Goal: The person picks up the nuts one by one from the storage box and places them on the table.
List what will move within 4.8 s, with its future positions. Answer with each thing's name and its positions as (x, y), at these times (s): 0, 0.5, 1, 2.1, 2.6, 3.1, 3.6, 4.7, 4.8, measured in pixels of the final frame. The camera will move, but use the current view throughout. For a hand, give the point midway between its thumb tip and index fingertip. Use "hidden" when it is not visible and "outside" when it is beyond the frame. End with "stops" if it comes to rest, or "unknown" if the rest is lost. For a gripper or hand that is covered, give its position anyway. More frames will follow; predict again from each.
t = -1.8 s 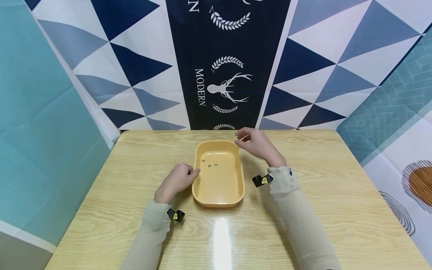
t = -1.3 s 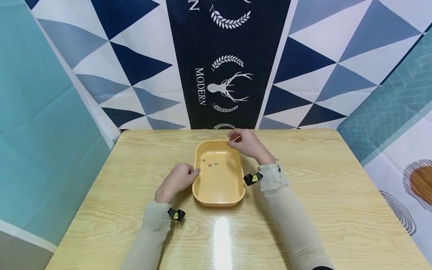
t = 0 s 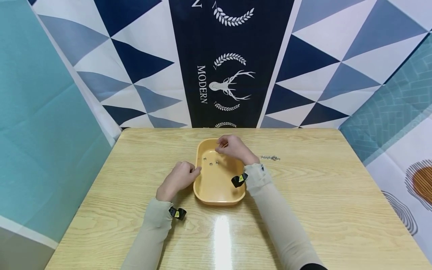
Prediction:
small silver nut: (217, 163) (217, 163) (217, 163) (217, 163) (214, 156) (221, 150) (238, 143) (277, 151) (278, 152)
right hand: (223, 147) (222, 153) (224, 160) (225, 165) (222, 158) (228, 151) (246, 144) (283, 151) (284, 153)

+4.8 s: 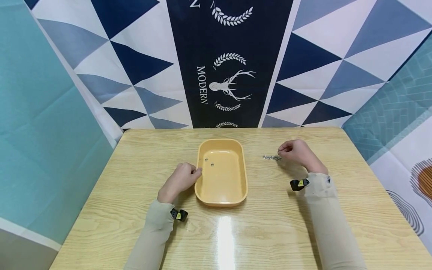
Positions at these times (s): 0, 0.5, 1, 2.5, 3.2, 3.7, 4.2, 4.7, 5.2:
right hand: (286, 153) (290, 157) (291, 159) (291, 160) (291, 161) (287, 150) (275, 139) (256, 134) (238, 135)

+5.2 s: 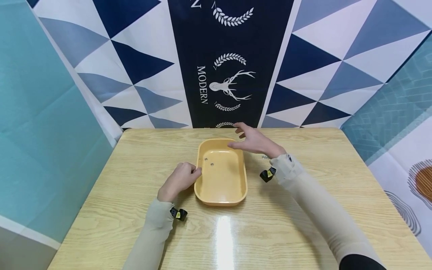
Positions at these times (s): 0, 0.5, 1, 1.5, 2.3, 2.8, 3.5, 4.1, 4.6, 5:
small silver nut: (206, 159) (206, 159) (206, 159) (206, 159) (206, 159) (206, 159) (206, 158) (210, 157) (217, 151) (225, 147)
right hand: (238, 135) (225, 145) (221, 148) (217, 155) (215, 159) (214, 161) (214, 162) (217, 159) (224, 152) (233, 147)

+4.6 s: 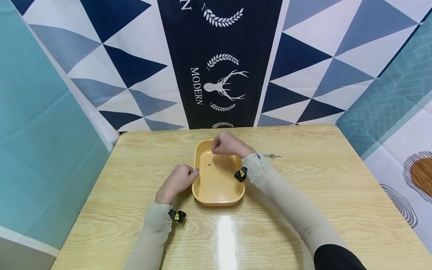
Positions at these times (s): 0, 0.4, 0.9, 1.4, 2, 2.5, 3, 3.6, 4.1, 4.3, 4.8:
small silver nut: (213, 151) (220, 146) (236, 140) (254, 138) (269, 146) (280, 150) (283, 157) stops
right hand: (220, 152) (229, 147) (244, 140) (261, 138) (277, 146) (288, 150) (290, 156) stops

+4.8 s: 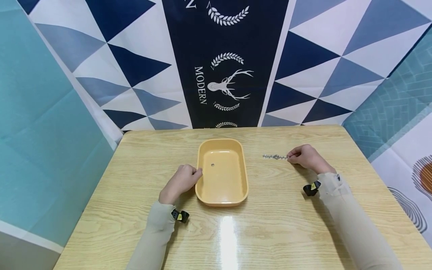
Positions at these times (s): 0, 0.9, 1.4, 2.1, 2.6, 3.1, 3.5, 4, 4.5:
right hand: (295, 159) (295, 158) (295, 158) (296, 159) (298, 150) (291, 139) (277, 135) (259, 133) (244, 137)

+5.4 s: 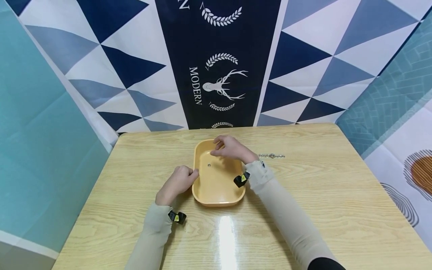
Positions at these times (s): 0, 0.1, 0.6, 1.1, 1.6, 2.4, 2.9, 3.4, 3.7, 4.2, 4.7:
small silver nut: (209, 165) (209, 165) (209, 165) (209, 165) (209, 165) (209, 165) (210, 165) (209, 165) (210, 165) (210, 161) (216, 151)
right hand: (219, 148) (219, 150) (217, 160) (217, 164) (218, 166) (217, 166) (217, 167) (217, 167) (218, 166) (218, 162) (223, 152)

